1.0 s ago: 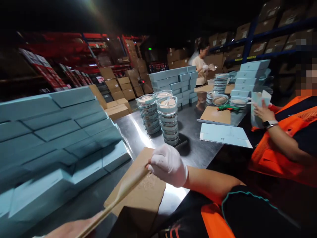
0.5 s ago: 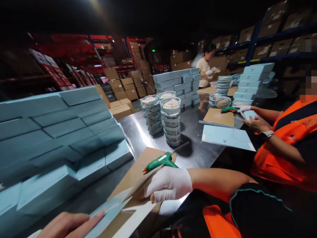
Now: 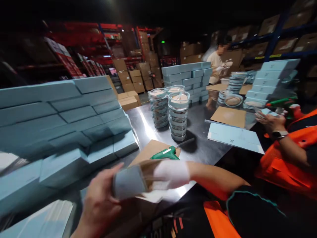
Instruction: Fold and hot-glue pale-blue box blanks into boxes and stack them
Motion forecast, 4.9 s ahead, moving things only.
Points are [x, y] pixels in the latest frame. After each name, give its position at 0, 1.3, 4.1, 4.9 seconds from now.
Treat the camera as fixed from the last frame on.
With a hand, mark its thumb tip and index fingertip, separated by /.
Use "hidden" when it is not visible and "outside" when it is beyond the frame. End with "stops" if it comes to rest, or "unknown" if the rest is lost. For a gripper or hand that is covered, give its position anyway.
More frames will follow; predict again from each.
pale-blue cardboard box: [136, 180] [131, 171] [139, 174] [144, 176]
left hand: [129, 187]/[119, 162] [125, 185]/[104, 168] [122, 169]/[120, 158] [128, 172]/[128, 165]

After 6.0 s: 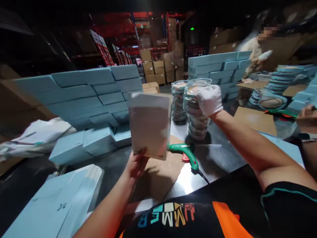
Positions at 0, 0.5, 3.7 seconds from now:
pale-blue cardboard box: [150, 126] [166, 112] [154, 161]
round clear plastic product pack: [197, 94] [185, 119] hidden
left hand: [147, 146]/[144, 137] [163, 125]/[172, 129] [144, 161]/[142, 153]
right hand: [195, 94]/[194, 99] [188, 112]/[185, 113] unknown

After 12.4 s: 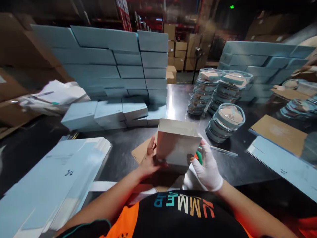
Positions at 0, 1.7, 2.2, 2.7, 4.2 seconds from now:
pale-blue cardboard box: [177, 145] [169, 144] [166, 148] [168, 151] [160, 105]
green hot glue gun: [199, 155] [189, 154] [205, 138] [195, 146] [195, 146]
left hand: [167, 164]/[160, 139] [165, 151]/[157, 140] [159, 147]/[153, 138] [160, 150]/[155, 140] [120, 107]/[111, 104]
right hand: [191, 157]/[199, 135] [178, 156]/[180, 155] [197, 139]/[192, 150] [183, 139]/[180, 131] [164, 101]/[167, 101]

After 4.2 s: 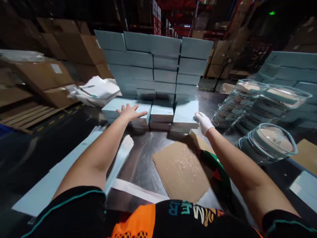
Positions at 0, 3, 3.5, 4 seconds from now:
pale-blue cardboard box: [54, 175] [119, 140] [160, 153] [217, 172]
left hand: [148, 111]/[140, 106] [108, 125]/[99, 128] unknown
right hand: [194, 111]/[194, 112] [195, 181]/[189, 162] unknown

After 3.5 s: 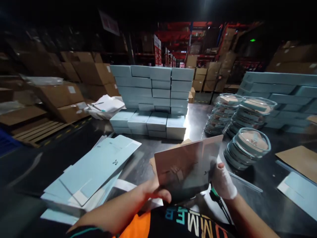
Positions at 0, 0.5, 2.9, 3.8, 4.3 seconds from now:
pale-blue cardboard box: [155, 151] [196, 162] [198, 169] [195, 176] hidden

